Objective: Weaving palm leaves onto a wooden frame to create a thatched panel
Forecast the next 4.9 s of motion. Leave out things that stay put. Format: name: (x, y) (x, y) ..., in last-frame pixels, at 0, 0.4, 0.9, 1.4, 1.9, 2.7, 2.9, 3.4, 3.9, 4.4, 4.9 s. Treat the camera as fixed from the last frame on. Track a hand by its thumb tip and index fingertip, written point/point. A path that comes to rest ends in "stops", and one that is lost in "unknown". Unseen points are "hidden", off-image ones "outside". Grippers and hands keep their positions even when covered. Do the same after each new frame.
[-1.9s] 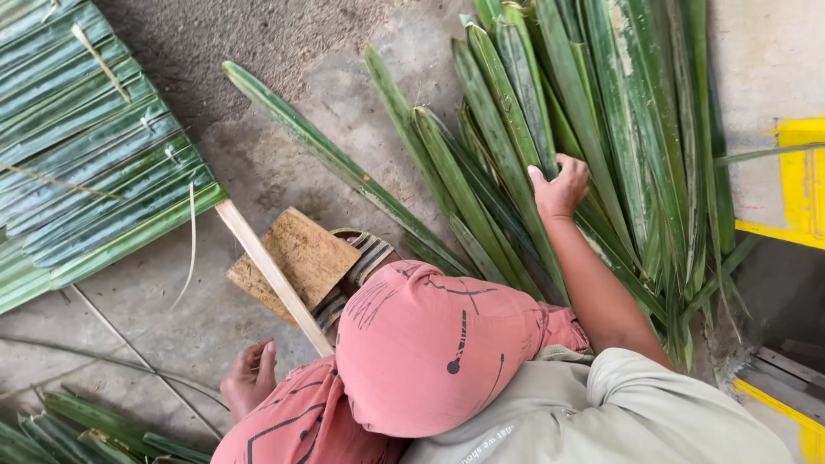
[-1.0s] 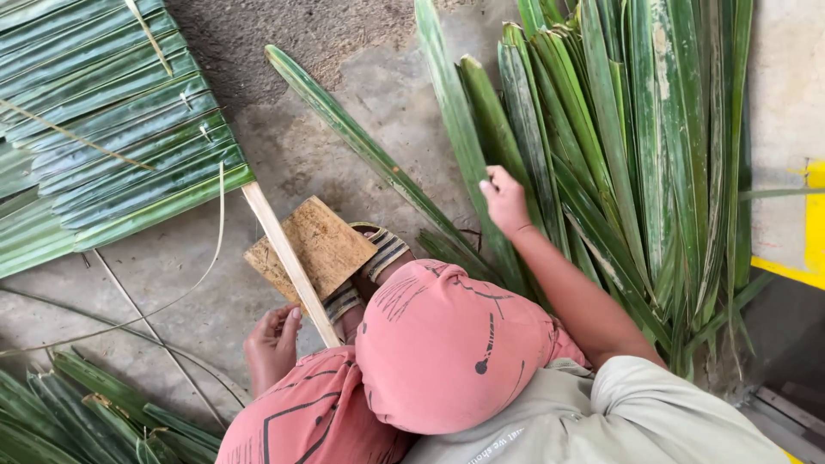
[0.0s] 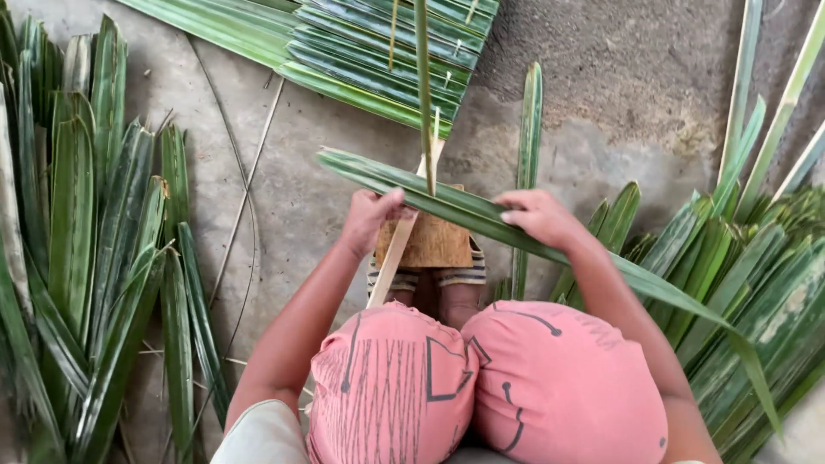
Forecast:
long green palm leaf: (483, 217) (429, 145) (423, 145) (427, 141) (422, 140) (422, 136) (421, 137) (435, 139) (433, 136) (423, 134) (371, 114)
left hand: (403, 192)/(401, 195) (365, 118)/(360, 123) (371, 111)/(366, 119) (413, 123)/(400, 135) (423, 127)/(409, 134) (418, 117)/(408, 128) (419, 117)/(410, 128) (425, 130)/(413, 130) (419, 127)/(410, 139) (415, 129)/(408, 140) (380, 123)/(443, 156)
right hand: (507, 219)/(496, 207) (438, 156)/(444, 149) (439, 154)/(448, 148) (444, 152)/(451, 145) (441, 145)/(450, 135) (443, 143)/(448, 133) (444, 142)/(448, 133) (459, 125)/(467, 120) (452, 154)/(460, 141) (421, 135)/(432, 142) (419, 130)/(428, 134)

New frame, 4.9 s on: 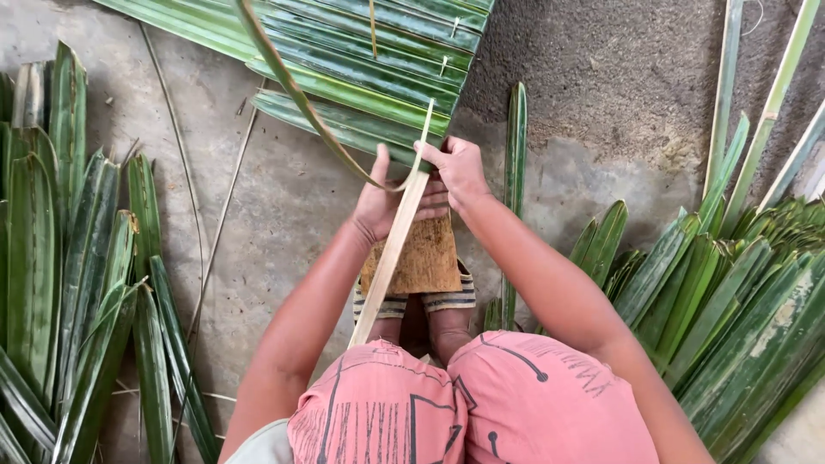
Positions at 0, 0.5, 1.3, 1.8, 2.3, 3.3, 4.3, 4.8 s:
long green palm leaf: (374, 134) (355, 132) (333, 116) (319, 122) (324, 121) (320, 126) (312, 101) (310, 95)
left hand: (380, 139)/(442, 172) (246, 99)/(255, 94) (377, 120)/(359, 126) (398, 129)/(387, 139) (399, 132)/(390, 141) (390, 144)/(381, 149) (402, 109)/(400, 128) (410, 114)/(399, 121)
right hand: (419, 145)/(427, 148) (425, 148)/(434, 151) (428, 142)/(433, 144) (433, 128)/(448, 133) (453, 131)/(453, 139) (441, 169)/(441, 158) (438, 149)/(438, 144) (452, 112)/(437, 111)

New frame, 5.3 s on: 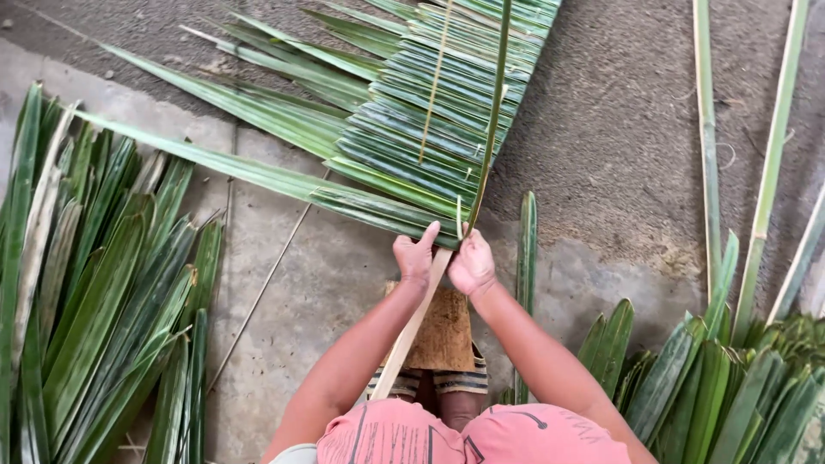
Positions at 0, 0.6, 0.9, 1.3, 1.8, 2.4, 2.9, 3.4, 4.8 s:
left hand: (437, 224)/(427, 230) (432, 226)/(420, 231) (428, 228)/(416, 235) (421, 230)/(417, 235) (432, 227)/(426, 233) (432, 222)/(423, 233) (417, 230)/(410, 238) (424, 229)/(414, 229) (428, 257)/(423, 236)
right hand: (470, 225)/(457, 221) (449, 248)/(447, 246) (455, 242)/(450, 243) (459, 231)/(474, 219) (472, 224)/(474, 231) (469, 225)/(477, 218) (457, 257)/(459, 246) (456, 254)/(458, 251) (457, 257)/(459, 243)

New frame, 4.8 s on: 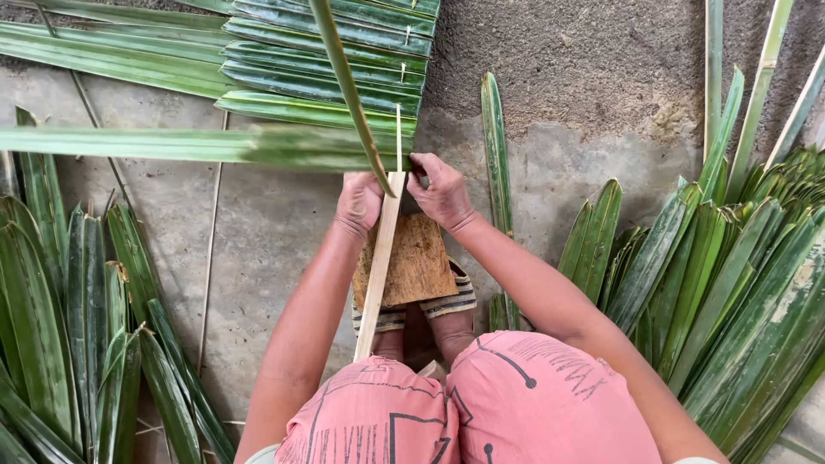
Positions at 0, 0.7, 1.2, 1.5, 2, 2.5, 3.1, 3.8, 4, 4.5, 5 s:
thatched palm panel on a wooden slat: (329, 64) (329, 64) (312, 51) (321, 36) (326, 54) stops
long green palm leaf: (290, 146) (282, 136) (269, 134) (271, 134) (279, 132) (281, 128) (279, 125) (281, 121) (281, 121) (288, 119) (292, 111)
left hand: (384, 175)/(373, 151) (375, 135)/(377, 151) (377, 133)/(373, 149) (377, 142)/(362, 139) (374, 132)/(369, 145) (371, 129)/(365, 143) (369, 124)/(368, 148) (390, 130)/(382, 144) (392, 135)/(383, 151) (390, 126)/(380, 138) (371, 111)/(363, 125)
right hand: (410, 170)/(408, 153) (413, 170)/(400, 150) (409, 143)/(403, 142) (412, 137)/(395, 139) (401, 128)/(403, 133) (400, 152)/(399, 141) (402, 151)/(404, 141) (410, 150)/(406, 161) (413, 146)/(406, 158) (415, 138)/(419, 136) (401, 109)/(403, 107)

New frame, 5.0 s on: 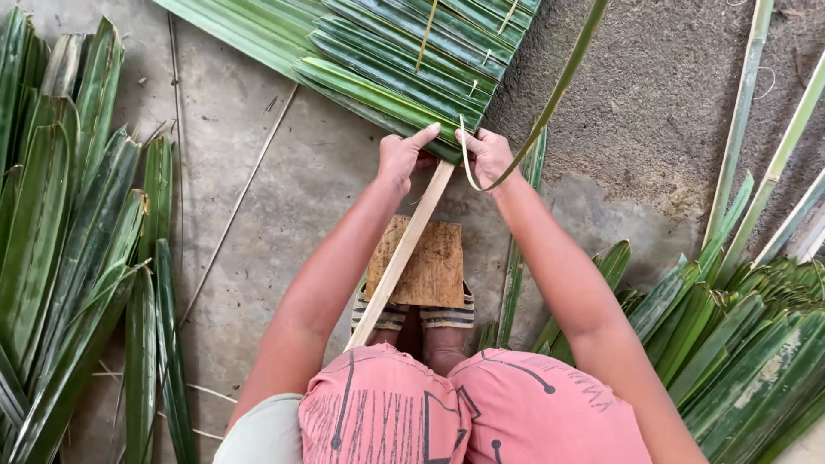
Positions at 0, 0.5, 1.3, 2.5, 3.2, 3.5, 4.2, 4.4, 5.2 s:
thatched palm panel on a wooden slat: (412, 67) (401, 61) (400, 101) (412, 99) (412, 89) (432, 104) stops
long green palm leaf: (361, 106) (355, 108) (351, 141) (365, 134) (359, 148) (387, 140) stops
dark green palm leaf: hidden hidden hidden hidden hidden (596, 357) (585, 340) (588, 357) (457, 242)
left hand: (439, 126)/(423, 137) (428, 128)/(411, 136) (426, 156)/(405, 166) (422, 152)/(418, 160) (407, 155)/(393, 163) (370, 190)/(360, 179) (419, 248)/(422, 238) (420, 245)/(422, 235) (403, 203)/(396, 196)
right hand: (459, 131)/(459, 130) (452, 137)/(451, 135) (444, 162)/(446, 159) (449, 148)/(478, 125) (589, 359)/(597, 355) (585, 376)/(589, 370) (580, 366)/(585, 358) (593, 371)/(593, 365) (475, 252)/(480, 250)

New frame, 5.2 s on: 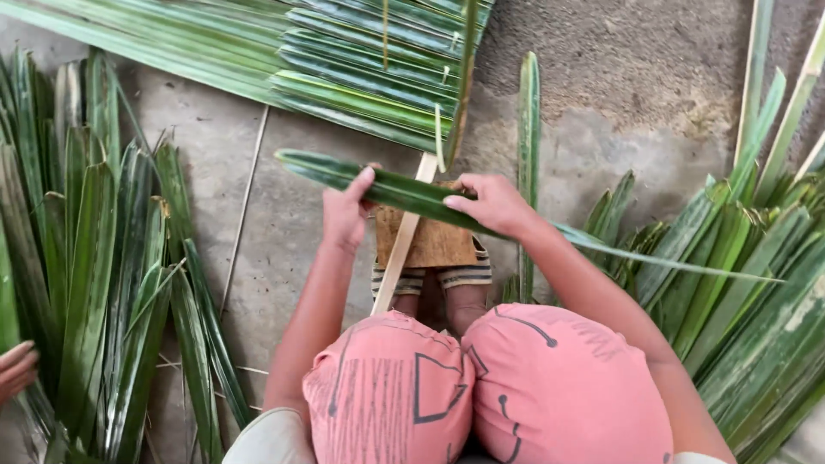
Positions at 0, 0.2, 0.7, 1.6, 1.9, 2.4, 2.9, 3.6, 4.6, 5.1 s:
dark green palm leaf: (432, 201) (422, 176) (423, 171) (427, 165) (416, 161) (432, 149) (429, 152) (432, 154) (428, 147) (431, 157)
left hand: (372, 172)/(367, 167) (358, 145)/(351, 148) (361, 137)/(357, 144) (403, 159)/(399, 158) (398, 159)/(394, 160) (418, 141)/(415, 145) (414, 139)/(410, 145) (417, 139)/(403, 153) (410, 134)/(398, 147) (423, 145)/(412, 156)
right hand: (450, 207)/(457, 205) (436, 188)/(445, 181) (440, 174)/(451, 168) (440, 170)/(450, 163) (427, 167)/(438, 160) (443, 155)/(452, 144) (441, 153)/(452, 145) (449, 153)/(455, 147) (441, 152)/(456, 147) (431, 154)/(444, 156)

